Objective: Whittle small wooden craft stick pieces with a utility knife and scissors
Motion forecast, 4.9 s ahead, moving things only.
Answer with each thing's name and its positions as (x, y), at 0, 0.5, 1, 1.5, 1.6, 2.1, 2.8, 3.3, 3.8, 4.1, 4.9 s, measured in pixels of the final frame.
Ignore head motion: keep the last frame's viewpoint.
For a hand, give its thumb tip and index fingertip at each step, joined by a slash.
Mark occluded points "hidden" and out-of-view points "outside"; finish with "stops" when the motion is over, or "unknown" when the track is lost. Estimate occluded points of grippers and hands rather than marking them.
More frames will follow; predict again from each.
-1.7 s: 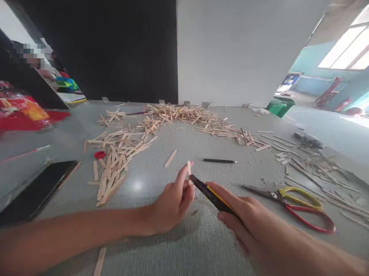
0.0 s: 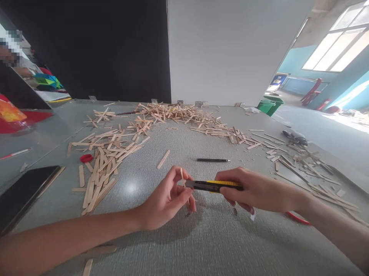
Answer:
yellow and black utility knife: (220, 186) (218, 191) (218, 189) (218, 188) (218, 186) (237, 225) (256, 192) (236, 184) (226, 198) stops
small notched wooden craft stick: (184, 185) (187, 189) (186, 190) (186, 190) (185, 187) (195, 227) (181, 193) (186, 177) (190, 192) stops
left hand: (193, 188)/(187, 186) (197, 191)/(190, 185) (198, 195)/(185, 188) (196, 196)/(184, 188) (197, 194)/(185, 187) (216, 232)/(196, 222) (192, 173)/(193, 181) (197, 172)/(190, 184) (195, 196)/(185, 194) (195, 197)/(183, 195) (197, 198)/(180, 199)
right hand: (220, 192)/(231, 202) (218, 195)/(226, 200) (218, 194)/(223, 199) (219, 192)/(223, 197) (218, 192)/(223, 197) (242, 228)/(247, 233) (254, 199)/(242, 192) (234, 190)/(222, 183) (227, 207)/(219, 206) (223, 203)/(220, 205) (223, 204)/(217, 204)

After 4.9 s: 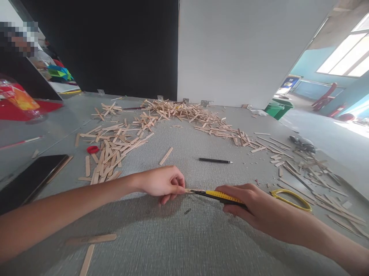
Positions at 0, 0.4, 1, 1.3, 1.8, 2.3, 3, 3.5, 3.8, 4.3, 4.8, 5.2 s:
yellow and black utility knife: (223, 198) (225, 199) (217, 204) (217, 203) (220, 204) (224, 205) (217, 203) (218, 206) (218, 208) (219, 203) (219, 201) (216, 203)
left hand: (196, 197)/(180, 196) (196, 193)/(178, 199) (192, 198)/(178, 202) (192, 197)/(179, 203) (190, 200)/(179, 203) (187, 199)/(178, 204) (188, 199)/(178, 204) (188, 198)/(176, 203) (189, 198)/(176, 202) (191, 198)/(176, 202) (188, 194)/(175, 201) (189, 196)/(174, 201)
right hand: (223, 205)/(216, 204) (225, 207)/(219, 207) (228, 215)/(209, 203) (224, 213)/(208, 199) unknown

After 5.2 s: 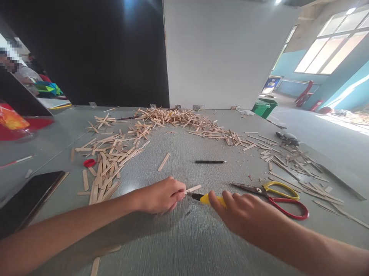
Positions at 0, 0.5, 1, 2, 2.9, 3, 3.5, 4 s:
yellow and black utility knife: (214, 201) (215, 196) (214, 197) (232, 189) (236, 214) (236, 212) (257, 167) (254, 203)
small notched wooden craft stick: (189, 191) (189, 191) (190, 193) (187, 163) (193, 218) (195, 218) (197, 198) (189, 186)
left hand: (189, 197)/(176, 204) (189, 196)/(176, 204) (190, 198)/(177, 205) (198, 173)/(195, 155) (206, 222)/(193, 208) (211, 222)/(193, 208) (217, 206)/(189, 189) (205, 188)/(197, 178)
right hand: (231, 206)/(213, 197) (229, 199)/(212, 192) (231, 201)/(213, 195) (223, 191)/(229, 211) (233, 216)/(239, 224) (235, 219)/(243, 229) (250, 170)/(259, 182) (248, 211)/(233, 190)

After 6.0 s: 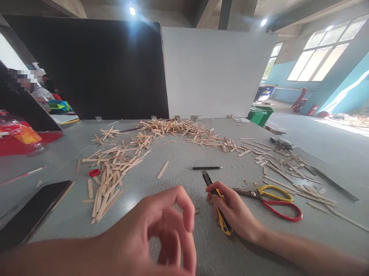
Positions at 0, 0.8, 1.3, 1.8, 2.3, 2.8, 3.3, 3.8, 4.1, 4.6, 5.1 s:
yellow and black utility knife: (218, 204) (220, 200) (242, 203) (240, 196) (236, 196) (236, 195) (225, 181) (228, 191) (225, 194) (227, 199) (227, 198)
small notched wooden craft stick: hidden (188, 211) (183, 203) (187, 201) (188, 197) (186, 196) (189, 199) (189, 206) stops
left hand: outside/(180, 261) (179, 219)/(179, 219) (180, 217)/(189, 202) (184, 215)/(189, 199) (181, 203)/(180, 209) (186, 204)/(193, 192) (191, 213)/(197, 194) (191, 220)/(198, 196) (192, 222)/(199, 197) (192, 222)/(201, 198) (193, 217)/(203, 196)
right hand: (210, 192)/(206, 194) (222, 188)/(210, 185) (218, 193)/(215, 183) (215, 186)/(209, 188) (211, 187)/(206, 186) (207, 196)/(207, 197) (201, 177)/(196, 184) (195, 192)/(198, 199) (193, 194)/(197, 202) (193, 198)/(196, 204) (194, 197)/(195, 204)

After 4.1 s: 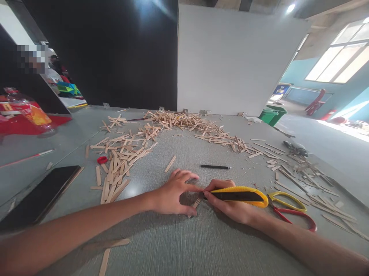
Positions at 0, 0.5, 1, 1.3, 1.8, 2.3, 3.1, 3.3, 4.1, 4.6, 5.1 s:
yellow and black utility knife: (238, 195) (240, 202) (240, 200) (241, 203) (241, 205) (243, 204) (239, 203) (239, 203) (239, 206) (240, 207) (240, 204)
left hand: (200, 219)/(207, 195) (199, 219)/(210, 196) (200, 214)/(211, 194) (199, 214)/(212, 195) (198, 214)/(212, 195) (201, 215)/(213, 191) (200, 217)/(213, 191) (200, 217)/(213, 193) (203, 226)/(211, 194) (204, 226)/(212, 192) (201, 225)/(211, 190)
right hand: (203, 192)/(206, 200) (203, 196)/(204, 202) (204, 195)/(204, 202) (204, 195)/(206, 205) (205, 198)/(209, 208) (205, 196)/(210, 205) (204, 196)/(209, 205) (204, 195)/(212, 206) (203, 197)/(206, 206) (203, 201)/(203, 206) (203, 196)/(205, 203)

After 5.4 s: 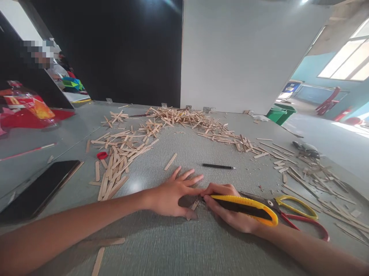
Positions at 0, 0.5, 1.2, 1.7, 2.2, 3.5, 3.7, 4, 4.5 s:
yellow and black utility knife: (243, 206) (244, 205) (244, 204) (242, 202) (242, 203) (241, 199) (241, 200) (241, 200) (244, 210)

